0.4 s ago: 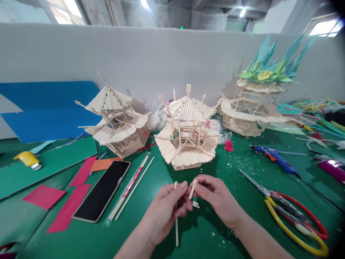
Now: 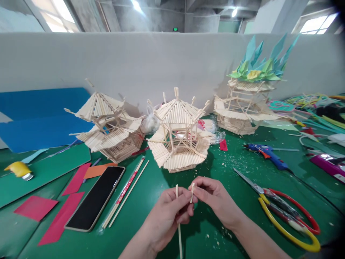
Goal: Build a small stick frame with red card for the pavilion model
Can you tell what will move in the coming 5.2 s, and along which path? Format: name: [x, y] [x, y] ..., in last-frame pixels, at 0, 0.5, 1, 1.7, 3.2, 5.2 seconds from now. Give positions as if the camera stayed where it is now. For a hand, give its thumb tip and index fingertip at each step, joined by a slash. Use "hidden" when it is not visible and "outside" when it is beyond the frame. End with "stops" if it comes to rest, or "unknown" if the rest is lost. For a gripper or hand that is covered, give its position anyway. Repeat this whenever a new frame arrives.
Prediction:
long wooden stick: [179, 222] [185, 215] [179, 215] [179, 211] [182, 218] [184, 213]
short wooden stick piece: [192, 193] [197, 190] [189, 188] [188, 187] [197, 198] [194, 186]
left hand: [193, 190]/[195, 203] [198, 189]/[198, 200] [190, 188]/[192, 198] [189, 187]/[193, 195] [198, 199]/[202, 205] [197, 186]/[195, 192]
right hand: [193, 188]/[192, 194] [197, 185]/[195, 191] [192, 184]/[189, 185] [298, 204]/[291, 185] [273, 164]/[224, 155] unknown

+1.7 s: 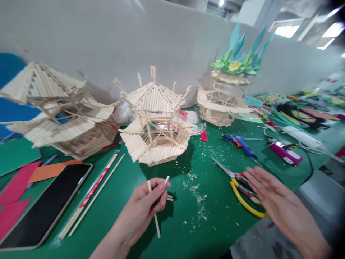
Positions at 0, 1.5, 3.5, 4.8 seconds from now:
red and yellow handled scissors: [240, 184] [240, 184] hidden [233, 198]
long wooden stick: [154, 209] [157, 216] [159, 211] [162, 212]
short wooden stick piece: [166, 182] [174, 193] [172, 181] [176, 190]
left hand: [167, 182]/[171, 189] [176, 193]/[179, 199] [174, 180]/[172, 186] [178, 187]/[180, 199]
right hand: [261, 186]/[256, 170] [246, 154]/[203, 146] unknown

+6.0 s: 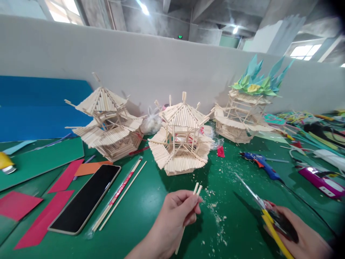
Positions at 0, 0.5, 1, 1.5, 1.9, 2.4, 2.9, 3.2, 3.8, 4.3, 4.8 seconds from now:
red and yellow handled scissors: [270, 216] [244, 221] [243, 224] [246, 227] [255, 207] [266, 206] stops
long wooden stick: [187, 217] [188, 209] [189, 211] [190, 213] [191, 206] [190, 218] [189, 219] [189, 219] [189, 219] [190, 227] [191, 223]
short wooden stick piece: [199, 191] [204, 197] [202, 201] [202, 204] [207, 201] [202, 195] [201, 191] stops
left hand: [200, 195]/[203, 206] [204, 200]/[206, 213] [202, 204]/[208, 215] [202, 208]/[211, 217] [203, 203]/[207, 216] [203, 196]/[206, 207] [204, 197]/[205, 210] [203, 196]/[205, 211] [202, 196]/[204, 215] [200, 195]/[203, 209] [200, 196]/[205, 205]
right hand: [266, 225]/[264, 207] [247, 240]/[235, 204] [250, 247]/[232, 208] [247, 248]/[233, 212] [248, 221]/[244, 201] [244, 206]/[240, 195] [201, 194]/[200, 201] [201, 192]/[200, 201] [200, 192]/[201, 200] [198, 185]/[203, 198] [199, 182]/[202, 193]

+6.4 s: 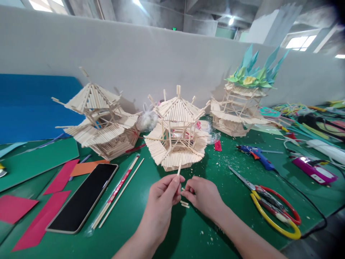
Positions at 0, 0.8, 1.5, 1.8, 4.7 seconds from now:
red and yellow handled scissors: [264, 198] [265, 199] [243, 209] [230, 216] hidden
long wooden stick: [175, 186] [186, 195] [190, 186] [191, 191] [194, 196]
left hand: [181, 176]/[186, 182] [195, 186]/[199, 197] [198, 181]/[203, 190] [198, 188]/[202, 200] [203, 193]/[202, 204]
right hand: [186, 192]/[188, 195] [275, 213]/[268, 195] unknown

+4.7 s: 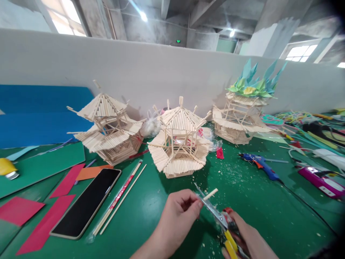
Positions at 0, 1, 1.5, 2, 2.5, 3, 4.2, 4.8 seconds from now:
long wooden stick: [195, 204] [197, 206] [196, 204] [196, 205] [197, 206] [197, 206] [198, 209] [188, 196]
left hand: [205, 202]/[203, 213] [205, 203]/[203, 215] [198, 205]/[201, 218] [202, 202]/[202, 216] [206, 203]/[203, 214] [205, 204]/[204, 214] [209, 208]/[207, 217] [196, 193]/[197, 205]

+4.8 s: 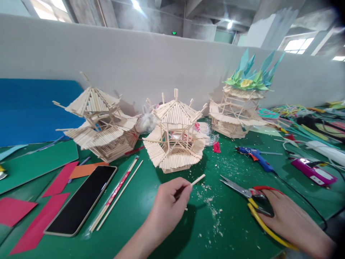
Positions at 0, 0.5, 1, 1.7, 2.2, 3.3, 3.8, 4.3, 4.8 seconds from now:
long wooden stick: [183, 190] [187, 195] [181, 201] [169, 197] [160, 191] [152, 197] stops
short wooden stick segment: hidden hidden hidden [202, 197] [201, 190] [184, 190] [183, 193] stops
left hand: [192, 187]/[192, 198] [194, 196]/[196, 204] [190, 201]/[191, 210] [188, 190]/[190, 198] [176, 184]/[178, 187] [168, 186]/[168, 190] [167, 186]/[167, 190] [171, 190]/[173, 188] [171, 193]/[173, 188]

